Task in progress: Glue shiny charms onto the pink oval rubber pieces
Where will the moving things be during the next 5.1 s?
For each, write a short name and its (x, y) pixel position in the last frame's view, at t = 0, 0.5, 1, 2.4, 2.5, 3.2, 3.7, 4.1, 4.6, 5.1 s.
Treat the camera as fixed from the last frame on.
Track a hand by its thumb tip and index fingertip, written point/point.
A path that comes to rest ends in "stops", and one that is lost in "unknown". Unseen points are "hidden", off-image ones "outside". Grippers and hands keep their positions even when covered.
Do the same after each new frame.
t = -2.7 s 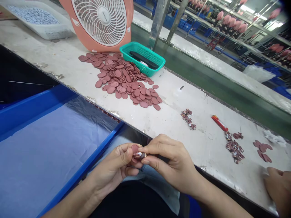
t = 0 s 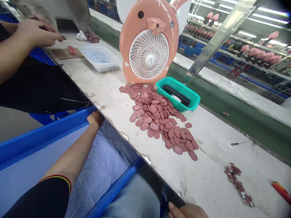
translucent glue bottle with needle tip: (218, 146) (218, 146) (218, 146) (218, 146) (218, 146) (277, 217) hidden hidden hidden hidden
shiny charm: (225, 114) (225, 114) (248, 123) hidden hidden hidden hidden hidden hidden hidden

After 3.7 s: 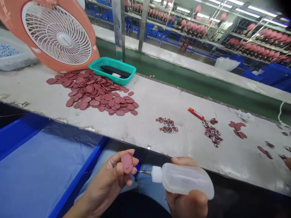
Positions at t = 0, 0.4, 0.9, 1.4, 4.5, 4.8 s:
translucent glue bottle with needle tip: (184, 180) (170, 173) (166, 173) (167, 172) (131, 122) (131, 122)
right hand: (204, 192)/(175, 162) (175, 184)/(163, 160) (170, 180)/(161, 158) (175, 180)/(162, 157) (166, 121)/(161, 121) (164, 133)/(162, 132)

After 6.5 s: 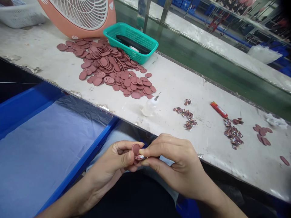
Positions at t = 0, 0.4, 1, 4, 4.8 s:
pink oval rubber piece: (136, 151) (133, 150) (129, 146) hidden hidden
shiny charm: (140, 157) (136, 155) (131, 150) hidden hidden
left hand: (137, 151)/(141, 146) (132, 152)/(137, 147) (129, 147)/(134, 143) (70, 97)/(66, 95) (43, 88)/(24, 80)
right hand: (143, 159)/(141, 160) (139, 162)/(134, 154) (134, 154)/(128, 153) unknown

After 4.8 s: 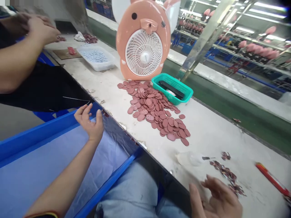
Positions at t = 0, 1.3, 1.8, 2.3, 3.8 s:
translucent glue bottle with needle tip: (189, 159) outside outside hidden hidden
pink oval rubber piece: hidden outside (188, 217) outside outside
left hand: (102, 112)/(93, 104) outside outside/(184, 202) outside/(190, 208) outside/(191, 209)
right hand: (190, 182)/(213, 175) outside/(203, 204) outside unknown

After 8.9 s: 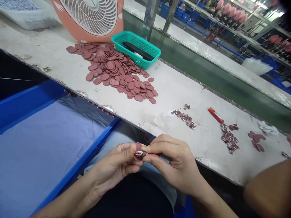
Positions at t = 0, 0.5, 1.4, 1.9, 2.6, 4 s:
translucent glue bottle with needle tip: (163, 119) (163, 119) (163, 119) (163, 119) (163, 119) (158, 136)
pink oval rubber piece: (138, 150) (136, 140) (73, 105) hidden hidden hidden
shiny charm: (140, 154) (139, 143) (77, 104) hidden hidden hidden
left hand: (141, 148)/(142, 151) (128, 135)/(139, 141) (75, 104)/(75, 105) (75, 99)/(72, 97) (65, 96)/(49, 87) (145, 152)/(139, 136)
right hand: (144, 157)/(141, 153) (142, 146)/(138, 141) (124, 146)/(118, 143) (131, 142)/(127, 140) (165, 136)/(178, 128) (144, 134)/(149, 129)

